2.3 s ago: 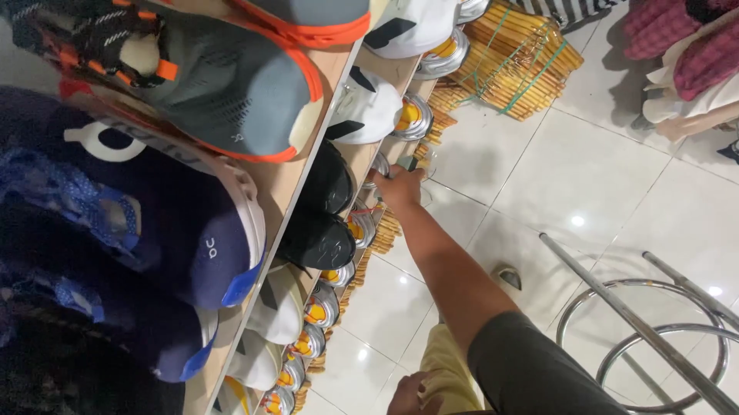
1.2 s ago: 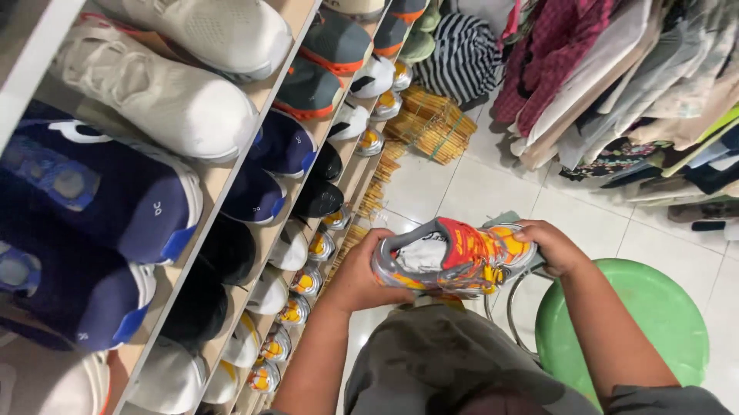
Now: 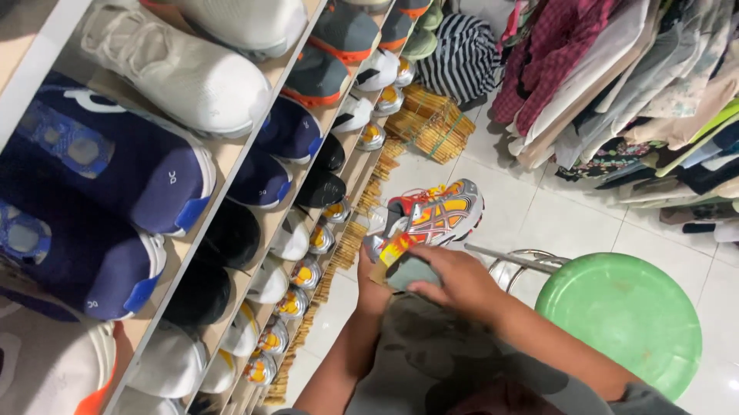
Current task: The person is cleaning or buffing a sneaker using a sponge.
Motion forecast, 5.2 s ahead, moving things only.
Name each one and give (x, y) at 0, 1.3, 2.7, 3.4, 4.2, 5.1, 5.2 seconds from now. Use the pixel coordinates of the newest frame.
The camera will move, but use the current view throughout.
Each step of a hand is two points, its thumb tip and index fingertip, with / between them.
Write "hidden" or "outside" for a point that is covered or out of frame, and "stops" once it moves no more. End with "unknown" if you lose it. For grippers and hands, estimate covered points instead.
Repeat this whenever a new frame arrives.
silver, yellow and red sneaker: (427, 221) (424, 232) (405, 234) (429, 234) (404, 195) (420, 194) (412, 199)
gray-green and black sponge: (411, 273) (413, 261) (519, 195) (526, 247) (472, 257) (460, 270) (447, 270)
left hand: (396, 246)/(383, 229) (386, 251)/(380, 239) (365, 252)/(355, 233) (361, 224)/(383, 194) (417, 231)/(437, 217) (420, 236)/(417, 208) (386, 212)/(405, 199)
right hand: (427, 259)/(441, 217) (417, 275)/(418, 234) (509, 189)/(534, 172) (523, 233)/(494, 225) (466, 257)/(490, 223) (447, 267)/(469, 225) (438, 275)/(465, 228)

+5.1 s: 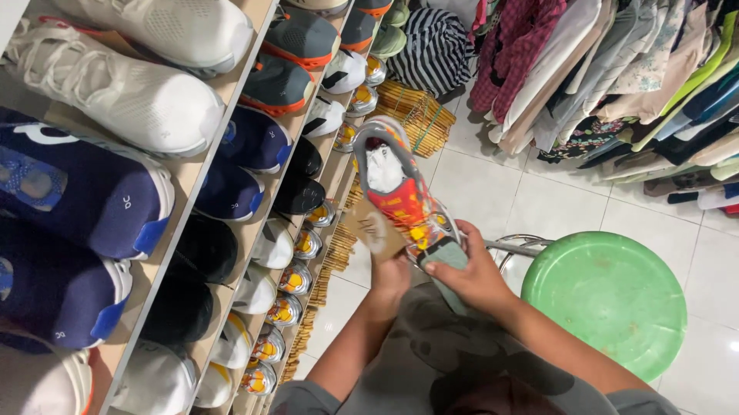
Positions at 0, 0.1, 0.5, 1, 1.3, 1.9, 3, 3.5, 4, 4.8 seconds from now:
silver, yellow and red sneaker: (402, 196) (395, 202) (411, 218) (400, 221) (399, 242) (395, 248) (388, 214) (388, 221) (391, 221) (413, 219)
gray-green and black sponge: (446, 267) (432, 269) (472, 225) (418, 278) (468, 180) (451, 195) (497, 241) (487, 249) (457, 265) (425, 303)
left hand: (405, 237)/(401, 210) (371, 217)/(389, 203) (379, 219)/(403, 209) (390, 240)/(413, 230) (389, 238)/(416, 244) (385, 252)/(407, 241) (407, 231)/(398, 208) (402, 238)/(390, 216) (401, 241)/(409, 219) (366, 236)/(415, 212)
right hand: (432, 266)/(452, 222) (423, 275)/(448, 226) (465, 213)/(495, 196) (417, 291)/(424, 247) (447, 190)/(486, 165) (433, 232)/(449, 200) (481, 239)/(500, 218) (480, 247)/(511, 220) (440, 283)/(454, 247) (422, 322)/(418, 270)

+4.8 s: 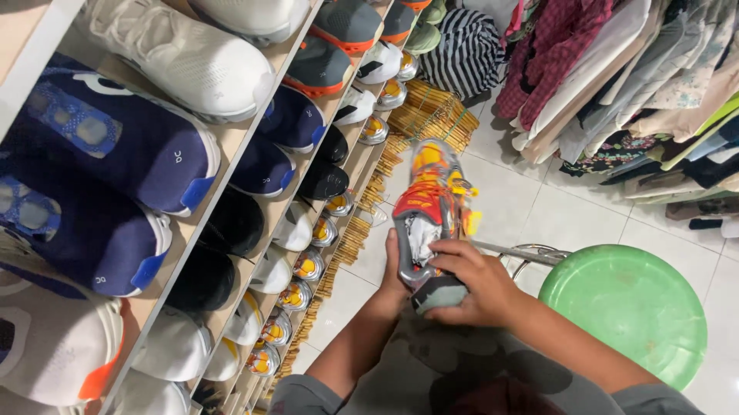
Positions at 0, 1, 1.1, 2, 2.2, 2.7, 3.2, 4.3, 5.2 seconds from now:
silver, yellow and red sneaker: (430, 213) (422, 227) (430, 224) (421, 230) (421, 229) (419, 221) (413, 236) (415, 222) (426, 224)
gray-green and black sponge: (439, 295) (467, 221) (432, 273) (503, 182) (434, 278) (482, 209) (515, 186) (509, 162) (444, 188)
left hand: (383, 227)/(432, 207) (385, 240)/(429, 223) (394, 235)/(430, 228) (383, 239)/(412, 229) (382, 233)/(410, 224) (382, 229)/(409, 221) (375, 239)/(399, 234) (399, 287)/(393, 226) (413, 269)/(400, 218)
right hand: (434, 315)/(435, 262) (468, 216)/(499, 189) (435, 284)/(441, 244) (478, 186)/(511, 170) (443, 269)/(460, 235) (463, 240)/(487, 211) (497, 182)/(533, 170) (484, 168)/(516, 151) (437, 210)/(456, 185)

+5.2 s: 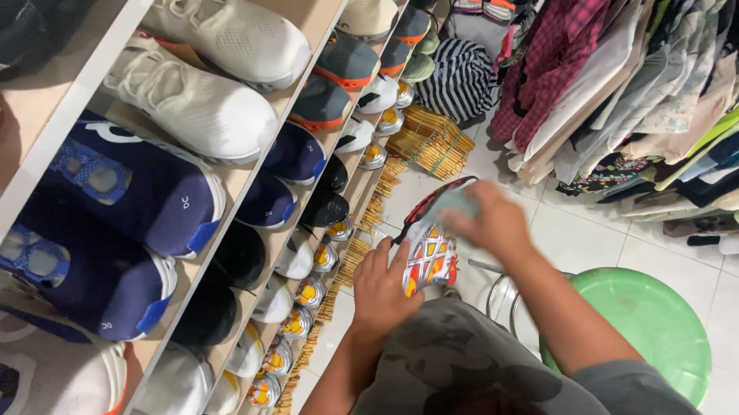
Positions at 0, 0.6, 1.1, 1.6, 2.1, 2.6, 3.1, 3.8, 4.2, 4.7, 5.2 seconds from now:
silver, yellow and red sneaker: (430, 244) (430, 248) (430, 232) (435, 247) (440, 242) (438, 256) (452, 275) (451, 244) (433, 246) (439, 255) (434, 272)
gray-green and black sponge: (448, 209) (455, 209) (426, 248) (498, 207) (502, 217) (486, 220) (520, 242) (535, 279) (516, 283) (489, 198) (449, 246)
left hand: (417, 290)/(403, 239) (415, 289)/(412, 244) (415, 286)/(408, 247) (415, 295)/(411, 260) (418, 288)/(411, 254) (420, 294)/(414, 260) (410, 303)/(417, 271) (428, 257)/(399, 213) (417, 253)/(409, 212) (444, 275)/(421, 216) (443, 279)/(420, 225)
right hand: (441, 231)/(460, 206) (455, 208)/(487, 195) (430, 248)/(447, 218) (470, 229)/(490, 209) (520, 196)/(552, 192) (490, 202)/(519, 198) (520, 223)/(480, 221) (516, 284)/(514, 268) (508, 286)/(505, 270) (462, 251)/(468, 214) (444, 276)/(451, 236)

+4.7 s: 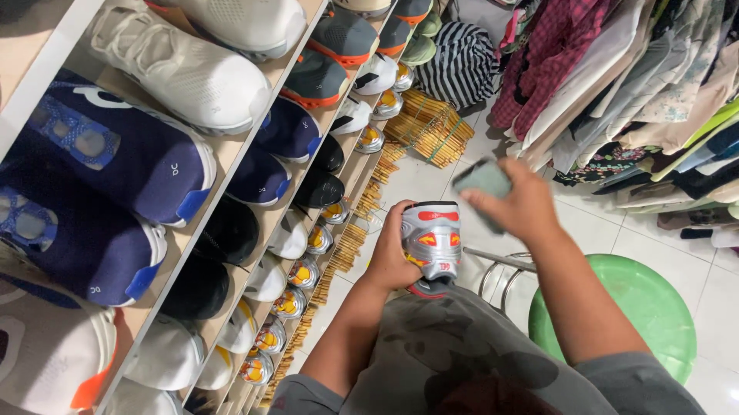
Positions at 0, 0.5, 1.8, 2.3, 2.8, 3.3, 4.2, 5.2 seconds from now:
silver, yellow and red sneaker: (432, 244) (427, 261) (395, 251) (381, 247) (385, 245) (380, 251) (382, 229) (413, 216)
gray-green and black sponge: (483, 188) (442, 235) (441, 236) (468, 231) (466, 226) (475, 233) (481, 224) (490, 225)
left hand: (436, 265)/(415, 205) (435, 269)/(414, 214) (411, 259)/(381, 208) (354, 248)/(332, 220) (362, 251)/(367, 235) (363, 246)/(362, 211) (351, 233)/(358, 213) (363, 232)/(378, 220)
right hand: (454, 240)/(462, 204) (435, 264)/(444, 225) (449, 215)/(447, 206) (452, 220)/(474, 216) (451, 233)/(468, 218) (457, 229)/(484, 221) (477, 211)/(495, 219) (465, 227)/(470, 217)

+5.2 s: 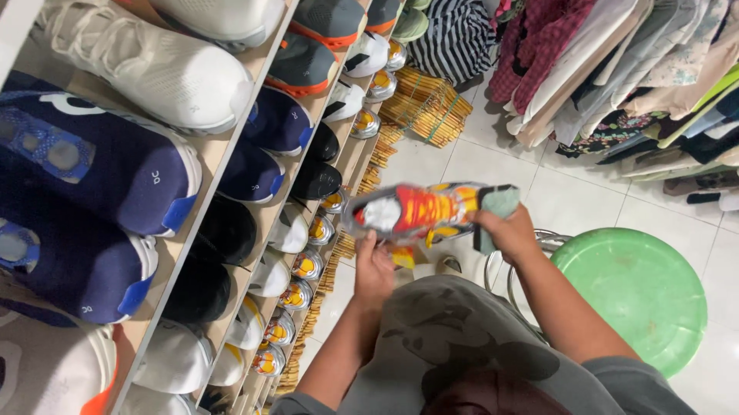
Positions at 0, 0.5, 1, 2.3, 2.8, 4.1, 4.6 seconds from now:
silver, yellow and red sneaker: (416, 212) (430, 224) (415, 229) (425, 261) (452, 223) (366, 188) (367, 196)
gray-green and black sponge: (495, 214) (520, 215) (473, 228) (498, 277) (490, 266) (374, 210) (389, 189)
left hand: (365, 233)/(379, 219) (395, 253)/(358, 197) (382, 234)/(409, 236) (379, 273)/(378, 235) (382, 267)/(356, 236) (392, 336)/(378, 319) (406, 358)/(389, 341)
right hand: (470, 219)/(474, 207) (506, 209)/(496, 205) (473, 212)/(499, 205) (490, 234)/(477, 245) (486, 239)/(479, 244) (365, 191)/(375, 200) (379, 165)/(382, 175)

